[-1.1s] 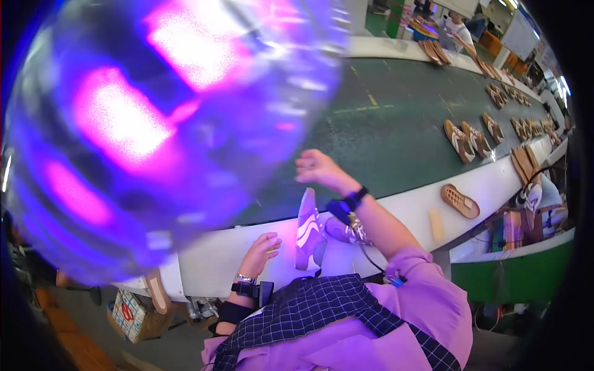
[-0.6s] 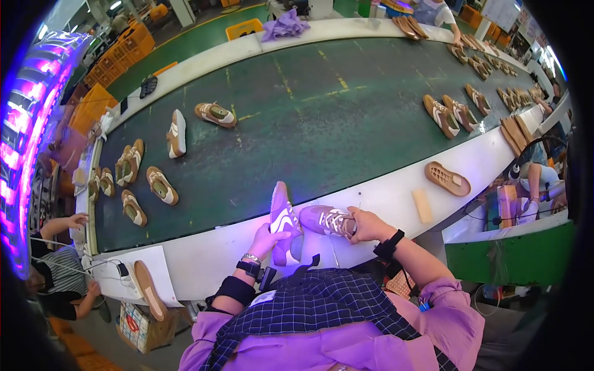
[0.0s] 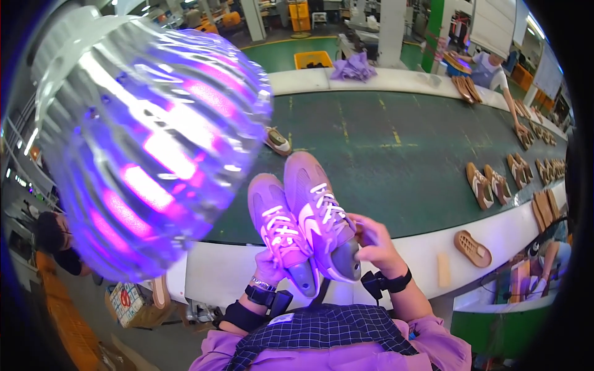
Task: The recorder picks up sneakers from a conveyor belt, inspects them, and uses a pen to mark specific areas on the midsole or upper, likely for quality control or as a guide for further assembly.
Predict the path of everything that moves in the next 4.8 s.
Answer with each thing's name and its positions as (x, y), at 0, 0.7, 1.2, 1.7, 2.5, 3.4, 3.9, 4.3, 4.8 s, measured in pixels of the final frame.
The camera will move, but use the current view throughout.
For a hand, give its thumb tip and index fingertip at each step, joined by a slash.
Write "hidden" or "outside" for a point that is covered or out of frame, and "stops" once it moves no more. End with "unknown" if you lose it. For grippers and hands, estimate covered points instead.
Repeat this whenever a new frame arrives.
brown sneaker with white stripes: (281, 234) (285, 230) (276, 238) (276, 239) (277, 239) (276, 225) (274, 201) (266, 202) (266, 202)
brown sneaker with white stripes: (321, 215) (348, 225) (365, 224) (364, 229) (363, 229) (361, 236) (360, 244) (312, 133) (315, 133)
left hand: (272, 252)/(291, 235) (264, 232)/(290, 221) (263, 240)/(272, 227) (266, 241)/(275, 229) (268, 241)/(278, 231) (262, 220)/(274, 210) (264, 233)/(262, 234) (278, 246)/(274, 241) (281, 266)/(269, 250)
right hand: (349, 252)/(339, 221) (368, 235)/(345, 224) (366, 229)/(360, 215) (362, 233)/(356, 221) (361, 235)/(355, 224) (369, 244)/(359, 230) (377, 239)/(361, 233) (337, 146)/(330, 151) (476, 197)/(482, 198)

